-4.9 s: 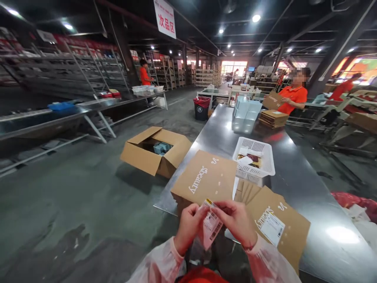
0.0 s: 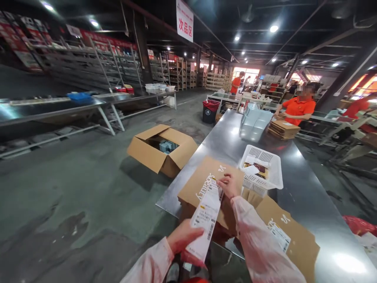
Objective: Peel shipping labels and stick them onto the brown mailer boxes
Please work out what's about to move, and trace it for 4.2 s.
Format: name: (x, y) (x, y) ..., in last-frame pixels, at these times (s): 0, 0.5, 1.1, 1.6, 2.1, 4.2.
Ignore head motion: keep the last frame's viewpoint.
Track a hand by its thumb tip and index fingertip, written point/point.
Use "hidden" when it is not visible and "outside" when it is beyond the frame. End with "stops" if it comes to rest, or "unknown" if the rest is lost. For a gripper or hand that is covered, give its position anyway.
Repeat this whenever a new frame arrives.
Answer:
strip of white shipping labels: (201, 232) (187, 208) (217, 204) (217, 243) (207, 228) (219, 235)
flat brown mailer box: (212, 191) (218, 192) (268, 208) (278, 237) stops
white shipping label: (212, 194) (212, 193) (271, 217) (272, 238) stops
left hand: (206, 234)/(209, 231) (191, 191)/(193, 196) (219, 197)/(219, 197) (223, 226)/(220, 223) unknown
right hand: (218, 183)/(219, 183) (203, 232)/(198, 216) (298, 241)/(296, 232) (216, 235)/(213, 227) (211, 208)/(208, 212) (218, 225)/(214, 221)

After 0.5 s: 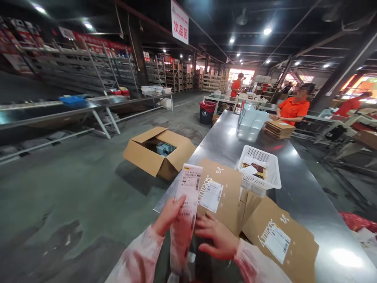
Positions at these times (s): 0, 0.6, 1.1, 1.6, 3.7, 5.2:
strip of white shipping labels: (186, 212) (216, 207) (217, 248) (206, 232) (219, 239) (205, 203)
flat brown mailer box: (217, 194) (267, 209) (278, 238) stops
flat brown mailer box: hidden (211, 191) (211, 191) (211, 191) (211, 191) (241, 200)
white shipping label: (211, 195) (270, 218) (271, 239) (271, 239) (271, 239) hidden
left hand: (189, 194)/(191, 200) (217, 201)/(217, 200) (223, 230)/(219, 227) unknown
right hand: (202, 236)/(197, 220) (297, 241)/(295, 232) (215, 240)/(212, 231) (210, 212)/(207, 215) (218, 229)/(213, 225) (267, 225)/(267, 214)

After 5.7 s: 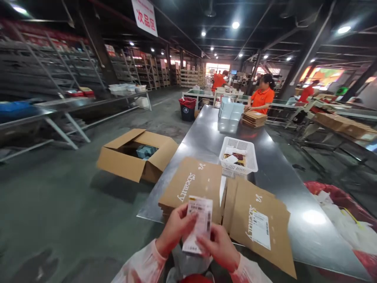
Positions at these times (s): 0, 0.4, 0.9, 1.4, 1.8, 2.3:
strip of white shipping labels: (197, 225) (188, 225) (179, 214) (178, 228) (171, 228) (173, 227)
left hand: (201, 217)/(203, 211) (189, 208)/(189, 215) (175, 204)/(178, 207) (179, 213)/(179, 209) (181, 218)/(179, 220) (174, 220)/(179, 214)
right hand: (198, 229)/(195, 225) (188, 205)/(188, 208) (186, 201)/(189, 200) (185, 212)/(188, 211) (182, 216)/(177, 214) (185, 222)/(180, 226)

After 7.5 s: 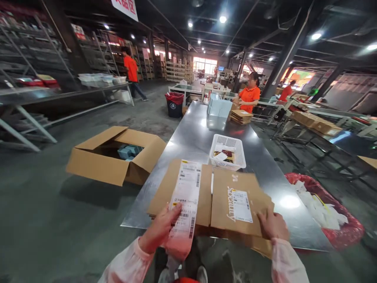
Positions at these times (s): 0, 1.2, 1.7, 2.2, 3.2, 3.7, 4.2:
strip of white shipping labels: hidden (172, 238) (164, 206) (191, 200) (177, 231) (177, 211) (178, 192)
flat brown mailer box: (171, 191) (171, 191) (187, 193) (240, 213) (247, 214) stops
flat brown mailer box: hidden hidden hidden (177, 189) (177, 189) (183, 190) (211, 184)
white shipping label: hidden (185, 193) (184, 193) (244, 214) (252, 220) stops
white shipping label: hidden hidden hidden hidden (183, 194) (182, 193) (209, 191)
right hand: (251, 207)/(255, 204) (185, 177)/(191, 166) (201, 201)/(209, 193) (255, 206)/(262, 203) (186, 181)/(186, 180) (176, 240)/(173, 237) (232, 199)/(235, 191)

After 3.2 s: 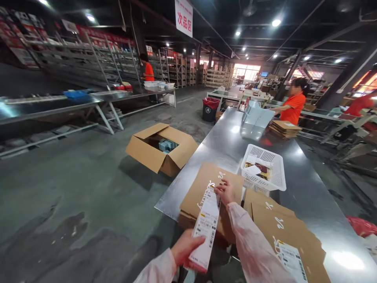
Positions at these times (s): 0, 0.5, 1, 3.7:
strip of white shipping labels: (202, 238) (206, 218) (209, 199) (214, 215)
flat brown mailer box: (212, 197) (218, 199) (244, 202) outside
white shipping label: (211, 202) (212, 200) (239, 208) hidden
right hand: (216, 189)/(215, 188) (201, 248)/(198, 243) (268, 228)/(272, 219) (305, 257)/(313, 252)

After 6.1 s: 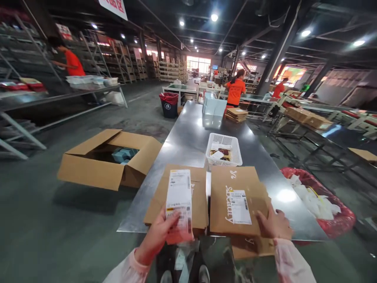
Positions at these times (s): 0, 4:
strip of white shipping labels: (179, 204) (162, 205)
flat brown mailer box: (196, 198) (248, 194)
left hand: (180, 210)/(182, 201) (169, 218)/(164, 207)
right hand: (253, 205)/(257, 202) (270, 202)/(274, 196)

